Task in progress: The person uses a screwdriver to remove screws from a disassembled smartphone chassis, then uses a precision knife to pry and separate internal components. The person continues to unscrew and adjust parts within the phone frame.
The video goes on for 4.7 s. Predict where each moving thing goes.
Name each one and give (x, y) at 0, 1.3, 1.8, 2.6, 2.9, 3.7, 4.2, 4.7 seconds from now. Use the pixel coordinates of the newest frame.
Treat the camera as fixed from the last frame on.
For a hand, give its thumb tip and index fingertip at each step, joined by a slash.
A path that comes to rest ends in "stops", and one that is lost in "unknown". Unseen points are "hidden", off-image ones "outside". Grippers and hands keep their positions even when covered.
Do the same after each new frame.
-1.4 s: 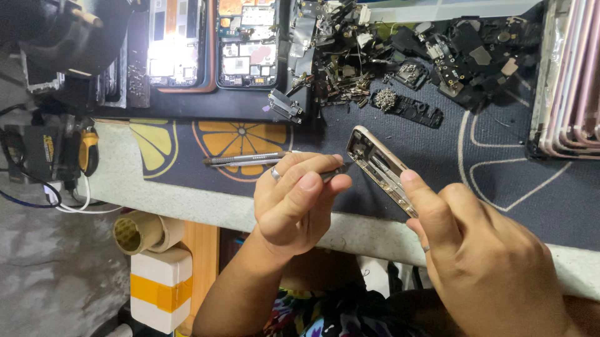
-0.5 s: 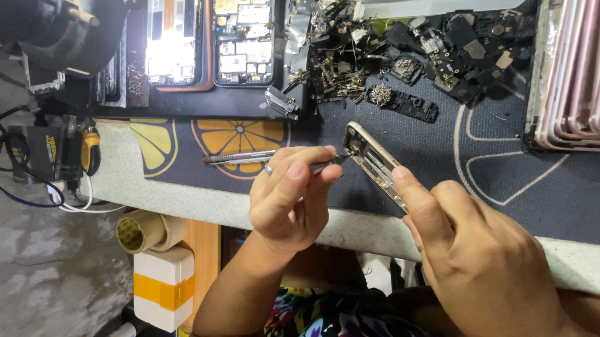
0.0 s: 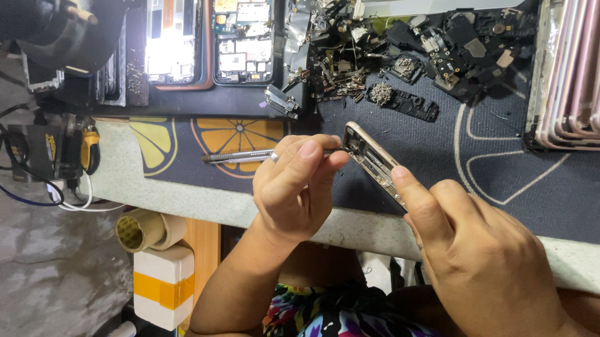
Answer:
red-capped precision screwdriver: (327, 152) (363, 121) (368, 115) hidden hidden hidden hidden hidden
gold smartphone chassis: (380, 168) (386, 175) (386, 176) (386, 173) (390, 177) (393, 175) stops
left hand: (343, 152)/(315, 138) (364, 140)/(382, 109) (364, 142)/(387, 113) (379, 144)/(407, 117) (381, 141)/(401, 111) (381, 129)/(390, 99) (380, 127)/(382, 99) (382, 133)/(392, 101)
right hand: (416, 224)/(401, 171) (413, 216)/(399, 174) (412, 216)/(402, 174) (420, 209)/(405, 168) (408, 214)/(405, 169) (407, 215)/(405, 158) (407, 212)/(407, 152) (409, 211)/(405, 148)

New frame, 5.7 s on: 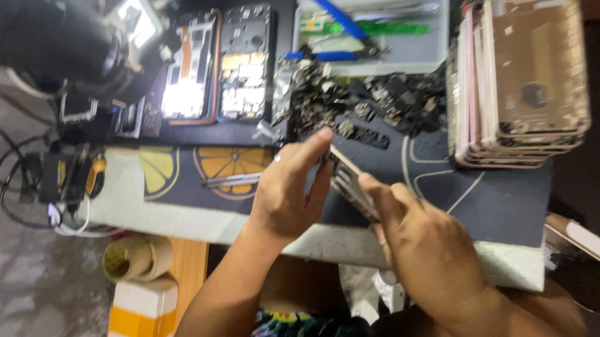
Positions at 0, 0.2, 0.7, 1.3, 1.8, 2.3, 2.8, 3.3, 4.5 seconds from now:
red-capped precision screwdriver: hidden (302, 145) (296, 144) (277, 65) (295, 72) (312, 75) (318, 75) (305, 81) (297, 88)
left hand: (329, 160)/(322, 128) (318, 154)/(284, 115) (312, 154)/(276, 117) (333, 91)/(321, 45) (336, 107)/(323, 56) (339, 107)/(339, 59) (341, 106)/(345, 53) (333, 112)/(333, 62) (330, 100)/(330, 65)
right hand: (378, 222)/(367, 169) (370, 226)/(370, 169) (372, 227)/(370, 170) (389, 224)/(372, 168) (376, 236)/(375, 169) (374, 237)/(376, 175) (374, 234)/(378, 174) (373, 236)/(374, 176) (371, 232)/(373, 172)

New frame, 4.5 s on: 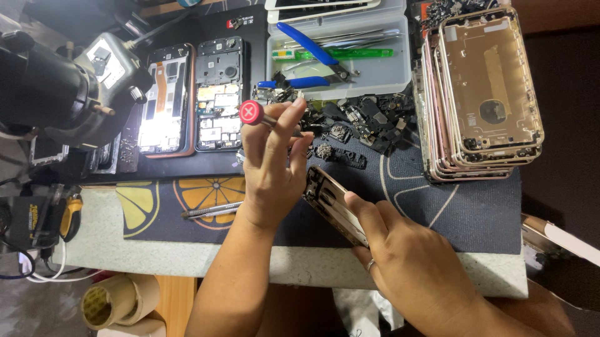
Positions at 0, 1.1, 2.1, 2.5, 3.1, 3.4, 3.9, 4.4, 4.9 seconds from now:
left hand: (306, 130)/(302, 102) (307, 133)/(305, 104) (304, 130)/(308, 105) (301, 130)/(310, 110) stops
right hand: (358, 254)/(355, 194) (360, 255)/(357, 194) (363, 255)/(358, 193) (369, 254)/(356, 192) (371, 258)/(357, 193) (371, 259)/(356, 196) (365, 258)/(355, 194) stops

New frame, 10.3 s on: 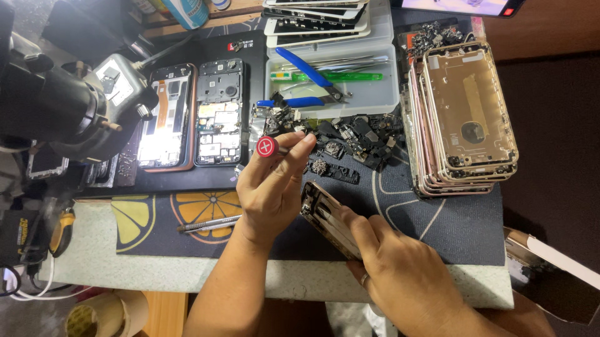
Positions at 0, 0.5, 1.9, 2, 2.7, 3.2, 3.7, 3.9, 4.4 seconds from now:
left hand: (301, 152)/(309, 136) (304, 151)/(308, 135) (302, 152)/(308, 138) (303, 152)/(309, 138) (304, 152)/(309, 137) (304, 152)/(309, 137) (303, 153)/(307, 137) (300, 155)/(302, 140) (297, 159)/(240, 151)

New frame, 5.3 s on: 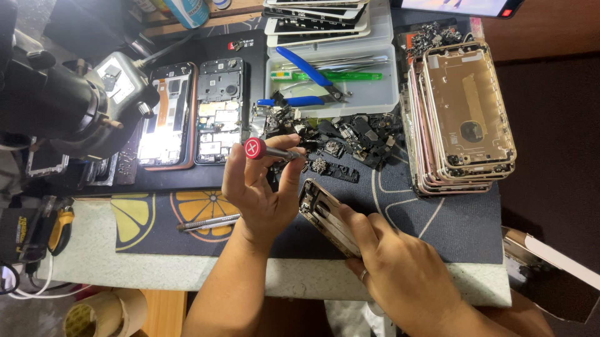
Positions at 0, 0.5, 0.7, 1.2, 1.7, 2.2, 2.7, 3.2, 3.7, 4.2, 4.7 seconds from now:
left hand: (298, 158)/(242, 148) (298, 159)/(242, 149) (299, 158)/(243, 150) (300, 158)/(241, 150) (300, 158)/(242, 149) (300, 157)/(242, 148) (300, 158)/(242, 150) (300, 159)/(243, 149) (300, 159)/(241, 149) (301, 159)/(242, 150) (301, 162)/(259, 151)

